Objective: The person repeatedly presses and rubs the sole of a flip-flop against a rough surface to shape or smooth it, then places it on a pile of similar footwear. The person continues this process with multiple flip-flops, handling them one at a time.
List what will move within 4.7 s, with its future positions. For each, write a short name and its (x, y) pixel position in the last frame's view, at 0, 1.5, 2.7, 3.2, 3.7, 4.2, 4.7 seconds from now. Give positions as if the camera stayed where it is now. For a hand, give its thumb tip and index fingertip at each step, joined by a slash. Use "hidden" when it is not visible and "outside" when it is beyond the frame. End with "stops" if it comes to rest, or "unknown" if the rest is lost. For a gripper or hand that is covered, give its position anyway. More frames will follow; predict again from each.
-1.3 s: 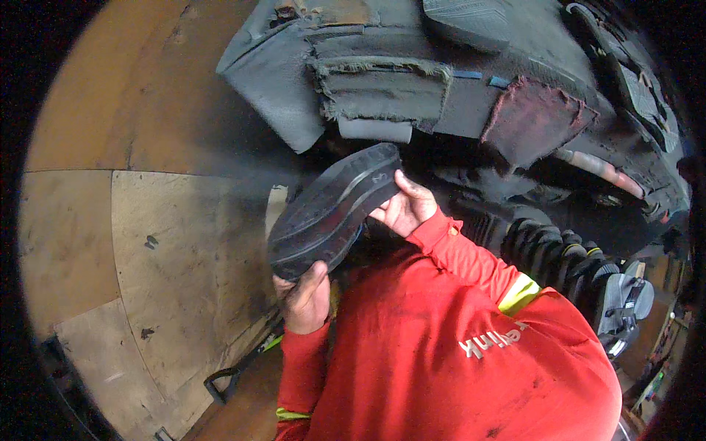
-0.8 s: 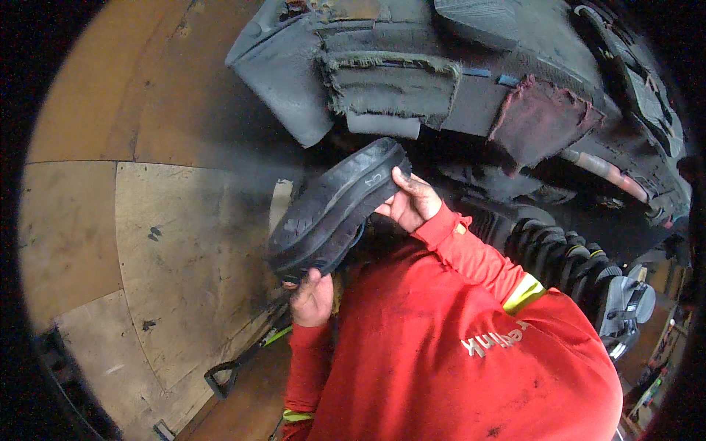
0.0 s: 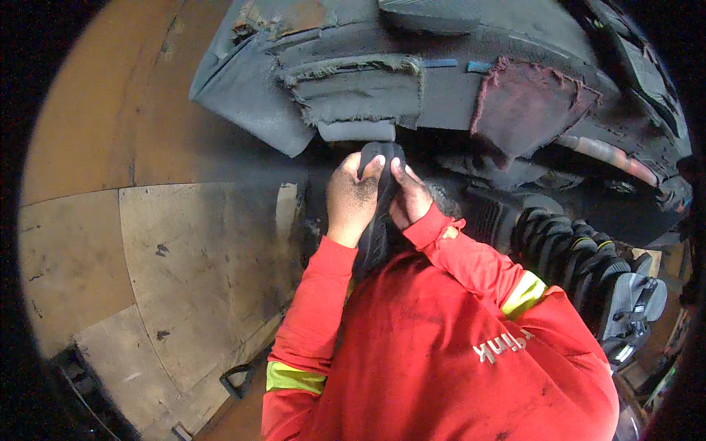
black flip-flop with red patterned strap: (381, 204) (374, 204) (372, 200) (377, 195) (381, 198) (387, 176) (392, 166)
left hand: (379, 159)/(376, 158) (361, 154)/(368, 149) (379, 158)/(380, 159) (379, 158)/(372, 162) (381, 160)/(385, 159) (381, 160)/(382, 154) (360, 174)/(362, 160)
right hand: (399, 159)/(377, 156) (382, 183)/(386, 160) (365, 224)/(383, 158) (363, 224)/(378, 158) (375, 222)/(384, 158) (401, 205)/(384, 160) (411, 198)/(386, 168)

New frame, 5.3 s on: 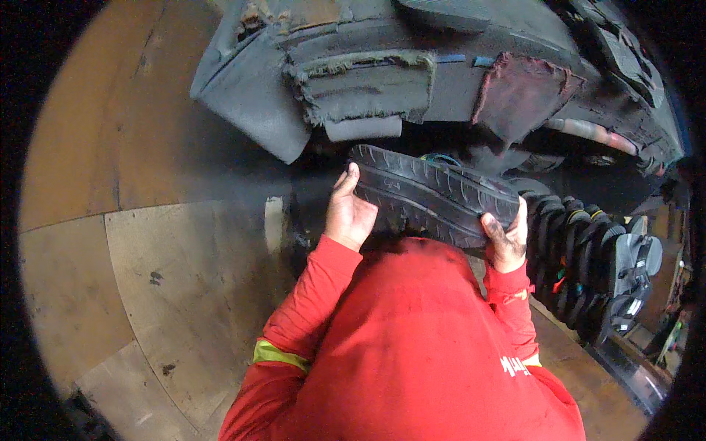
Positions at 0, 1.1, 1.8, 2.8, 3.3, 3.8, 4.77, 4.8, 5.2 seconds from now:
black flip-flop with red patterned strap: (432, 196) (332, 91) (385, 81) (344, 39) (337, 38) stops
black flip-flop with teal patterned strap: (443, 11) outside (489, 83) (485, 96) (463, 210) (423, 214) (384, 213) (384, 214) (377, 192)
left hand: (354, 164)/(365, 158) (368, 218)/(287, 149) (411, 213)/(349, 148) (361, 159)/(294, 110) (396, 165)/(408, 146) (404, 181)/(409, 175) (383, 156)/(382, 144) (384, 160)/(383, 146) (376, 167)/(355, 151)
right hand: (485, 217)/(500, 190) (497, 23)/(492, 13) (482, 196)/(513, 146) (473, 216)/(489, 153) (498, 299)/(497, 234) (408, 237)/(421, 157) (383, 195)/(372, 146) (385, 198)/(373, 145) (380, 236)/(364, 174)

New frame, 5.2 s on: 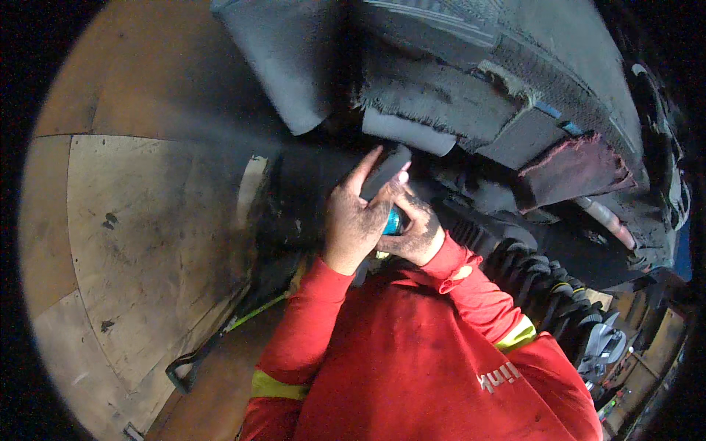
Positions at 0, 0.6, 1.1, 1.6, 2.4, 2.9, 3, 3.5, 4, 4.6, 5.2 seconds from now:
black flip-flop with teal patterned strap: (388, 204) (393, 219) (391, 207) (395, 227) (392, 207) (401, 204) (399, 203) (387, 230) (377, 205) (376, 211) (394, 206)
left hand: (399, 177)/(379, 149) (411, 159)/(396, 156) (400, 182)/(384, 151) (412, 170)/(405, 150) (399, 172)/(374, 157) (409, 167)/(392, 158) (404, 169)/(392, 156) (409, 159)/(397, 157) (368, 215)/(364, 170) (391, 166)/(378, 149) (402, 172)/(388, 154)
right hand: (371, 247)/(378, 177) (387, 230)/(383, 168) (381, 249)/(385, 173) (405, 209)/(395, 153) (370, 242)/(373, 185) (392, 236)/(389, 173) (393, 236)/(386, 175) (385, 234)/(375, 170) (382, 239)/(375, 200) (358, 231)/(375, 163) (386, 231)/(387, 168)

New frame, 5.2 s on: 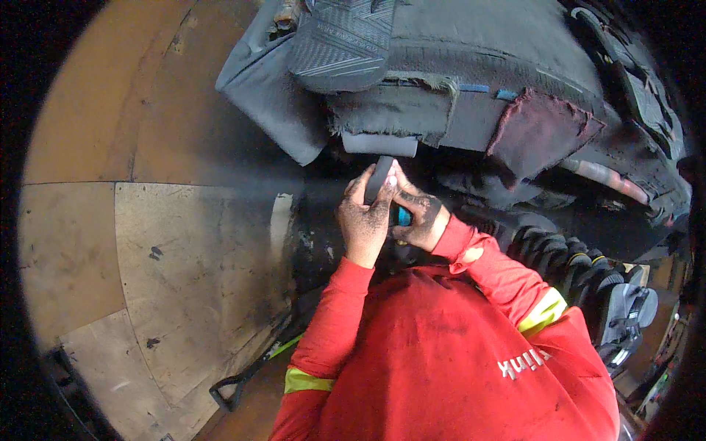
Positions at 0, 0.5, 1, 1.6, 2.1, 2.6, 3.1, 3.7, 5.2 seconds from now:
black flip-flop with red patterned strap: (344, 42) (344, 42) (344, 42) (351, 41) (380, 107) (383, 108) (386, 47) (630, 345) (626, 335)
black flip-flop with teal patterned strap: (393, 209) (407, 206) (347, 239) (483, 117) (480, 120) (484, 119) (470, 121) (645, 329) (644, 328)
left hand: (391, 179)/(379, 167) (401, 166)/(389, 165) (266, 264)/(271, 206) (334, 112)/(305, 79) (387, 224)/(342, 156) (382, 224)/(346, 153) (459, 109)/(419, 90) (633, 364)/(644, 347) (646, 229)/(634, 220)
right hand: (391, 233)/(380, 179) (399, 215)/(391, 169) (427, 296)/(430, 219) (481, 236)/(498, 180) (458, 234)/(489, 177) (457, 227)/(487, 180) (443, 225)/(478, 179) (611, 403)/(640, 380) (625, 353)/(630, 348)

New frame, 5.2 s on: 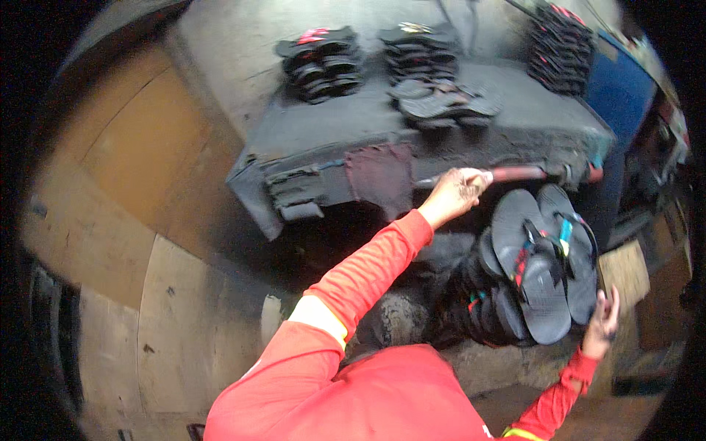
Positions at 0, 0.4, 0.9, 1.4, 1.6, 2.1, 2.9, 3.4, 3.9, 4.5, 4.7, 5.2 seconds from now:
black flip-flop with brown strap: (450, 106) (453, 105) (431, 234) (326, 288) (309, 280) (304, 244) (303, 246) (291, 242) (305, 244) (292, 258) (295, 265) (298, 252)
left hand: (486, 177)/(483, 184) (410, 91)/(400, 98) (381, 278)/(385, 260) (294, 276)/(308, 269) (307, 265)/(309, 262) (309, 233)/(307, 233) (307, 242)/(302, 237) (297, 244)/(286, 235) (309, 240)/(304, 238) (296, 265)/(279, 252) (294, 277)/(279, 261) (303, 248)/(285, 235)
right hand: (601, 296)/(610, 291) (552, 349)/(555, 336) (427, 263)/(452, 228) (340, 292)/(335, 263) (326, 306)/(315, 257) (309, 276)/(306, 248) (317, 272)/(305, 246) (303, 270)/(295, 242) (319, 273)/(310, 246) (310, 277)/(294, 255) (323, 247)/(309, 249) (316, 250)/(308, 257)

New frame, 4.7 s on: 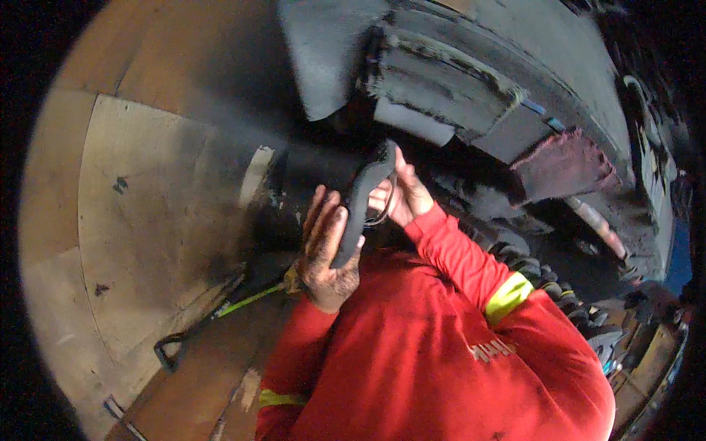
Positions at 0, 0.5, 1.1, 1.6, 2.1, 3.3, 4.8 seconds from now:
black flip-flop with brown strap: (362, 201) (366, 175) (360, 174) (342, 226) (372, 178) (352, 199) (365, 205)
left hand: (359, 231)/(345, 202) (397, 187)/(367, 138) (358, 205)/(347, 149) (344, 296)/(303, 239) (405, 181)/(382, 148) (353, 252)/(319, 194) (400, 177)/(391, 144)
right hand: (405, 166)/(374, 148) (382, 151)/(361, 151) (395, 155)/(383, 146) (378, 206)/(389, 150) (392, 175)/(367, 171) (387, 185)/(408, 157) (369, 218)/(389, 149)

